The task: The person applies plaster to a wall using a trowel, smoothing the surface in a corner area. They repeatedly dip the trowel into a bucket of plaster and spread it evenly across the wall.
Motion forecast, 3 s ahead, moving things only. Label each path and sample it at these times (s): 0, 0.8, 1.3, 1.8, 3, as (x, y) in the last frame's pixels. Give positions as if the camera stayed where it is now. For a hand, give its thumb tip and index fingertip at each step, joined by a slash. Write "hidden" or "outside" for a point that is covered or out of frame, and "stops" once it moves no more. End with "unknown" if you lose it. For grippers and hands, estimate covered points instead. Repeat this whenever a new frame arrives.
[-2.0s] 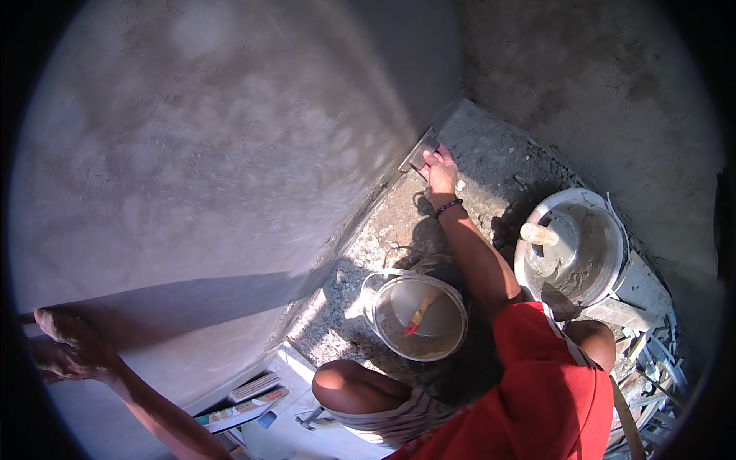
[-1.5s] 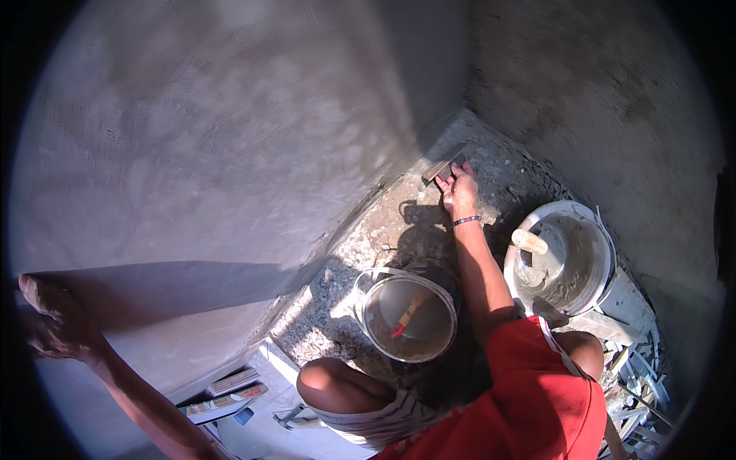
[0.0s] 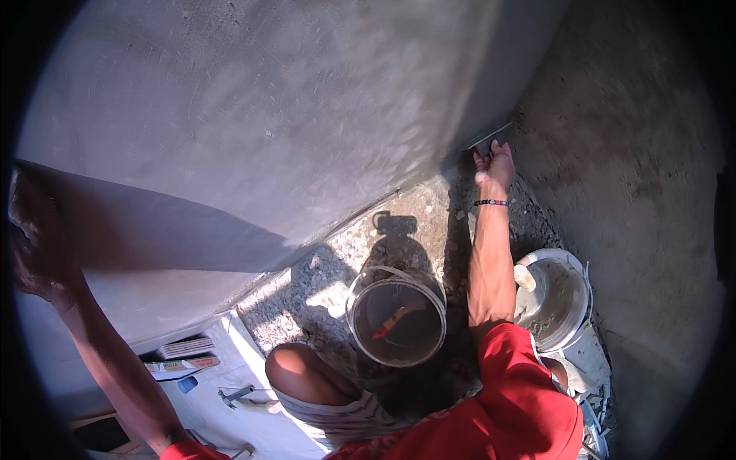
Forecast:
small rectangular plastering trowel with dark handle: (488, 140) (438, 176) (513, 148) (445, 186) (476, 151)
right hand: (493, 141)/(500, 136) (450, 174)/(452, 168) (523, 159)/(522, 134) (461, 183)/(459, 171) (472, 155)/(483, 144)

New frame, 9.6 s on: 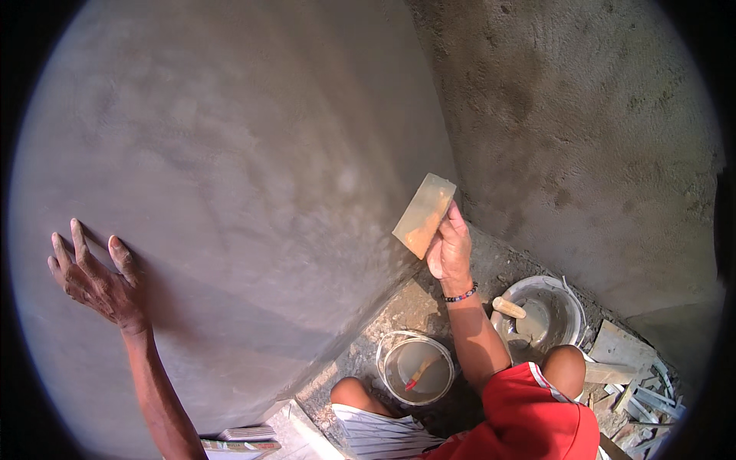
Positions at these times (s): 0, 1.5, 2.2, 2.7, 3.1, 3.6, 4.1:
small rectangular plastering trowel with dark handle: (424, 215) (443, 143) (453, 121) (461, 216) (433, 50) (431, 93) (447, 146)
right hand: (438, 210)/(438, 188) (450, 149)/(458, 124) (460, 132)/(474, 109) (466, 216)/(475, 198) (436, 59)/(448, 23) (449, 104)/(455, 68) (454, 140)/(458, 111)

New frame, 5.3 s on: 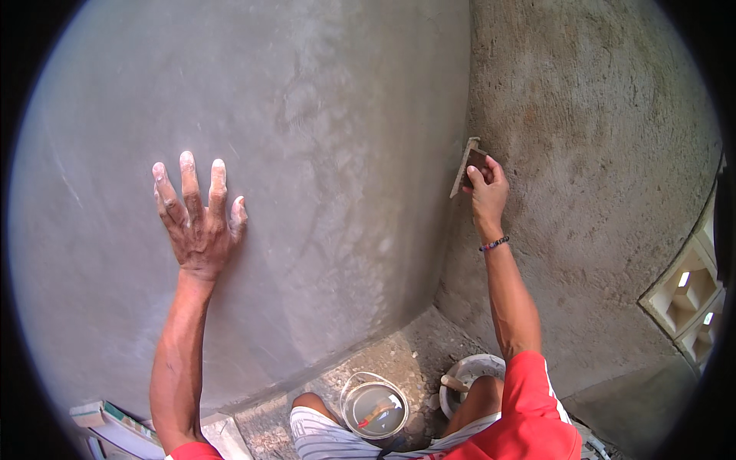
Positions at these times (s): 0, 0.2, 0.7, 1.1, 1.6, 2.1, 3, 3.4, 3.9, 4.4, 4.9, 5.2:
small rectangular plastering trowel with dark handle: (468, 166) (450, 162) (456, 145) (461, 217) (442, 233) (483, 106) (455, 139) (454, 246) (472, 158) (465, 215) (449, 231) (455, 165)
right hand: (471, 167)/(480, 158) (448, 172)/(460, 157) (466, 151)/(479, 133) (464, 221)/(476, 205) (443, 233)/(455, 217) (485, 111)/(498, 93) (462, 145)/(473, 125) (460, 247)/(458, 235) (474, 159)/(484, 149) (472, 219)/(482, 206) (453, 225)/(463, 209) (461, 168)/(468, 154)

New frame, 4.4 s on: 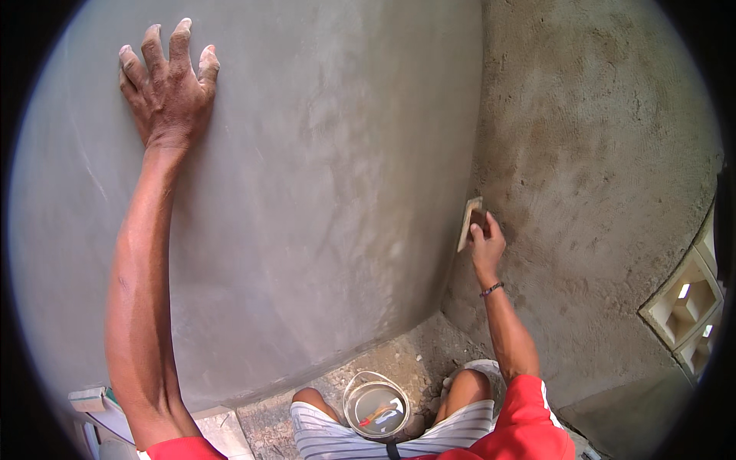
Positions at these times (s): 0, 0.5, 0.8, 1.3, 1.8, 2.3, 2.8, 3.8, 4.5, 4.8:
small rectangular plastering trowel with dark handle: (471, 222) (455, 237) (463, 173) (490, 55) (480, 140) (464, 133) (492, 90) (443, 106) (456, 48) (429, 220)
left hand: (207, 51)/(191, 21) (203, 53)/(187, 23) (198, 56)/(182, 26) (199, 59)/(183, 28) (203, 57)/(187, 26) (195, 56)/(181, 24) stops
right hand: (478, 225)/(488, 213) (460, 231)/(470, 216) (469, 175)/(475, 162) (495, 53)/(506, 42) (483, 140)/(498, 117) (469, 137)/(483, 114) (497, 94)/(501, 84) (463, 119)/(455, 94) (471, 58)/(461, 35) (448, 216)/(441, 196)

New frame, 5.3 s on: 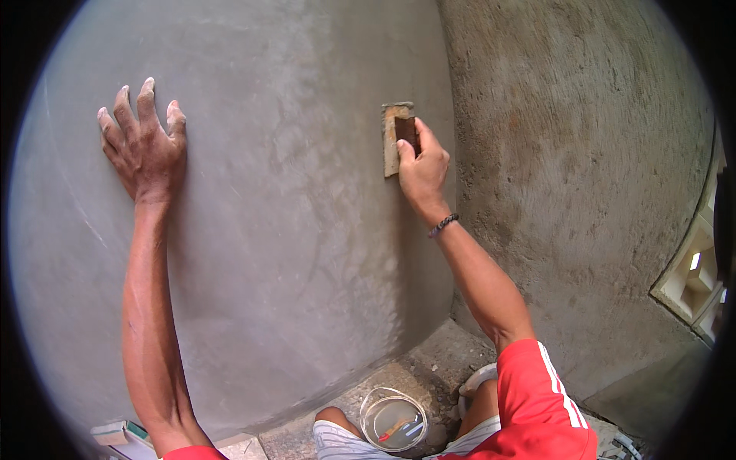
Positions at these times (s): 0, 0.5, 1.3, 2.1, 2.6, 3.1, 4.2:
small rectangular plastering trowel with dark handle: (398, 137) (416, 73) (409, 74) (432, 178) (375, 173) (410, 148) (440, 41)
right hand: (410, 143)/(419, 123) (439, 82)/(423, 62) (427, 82)/(423, 58) (436, 182)/(431, 166) (392, 174)/(400, 147) (432, 153)/(419, 132) (452, 37)/(455, 15)

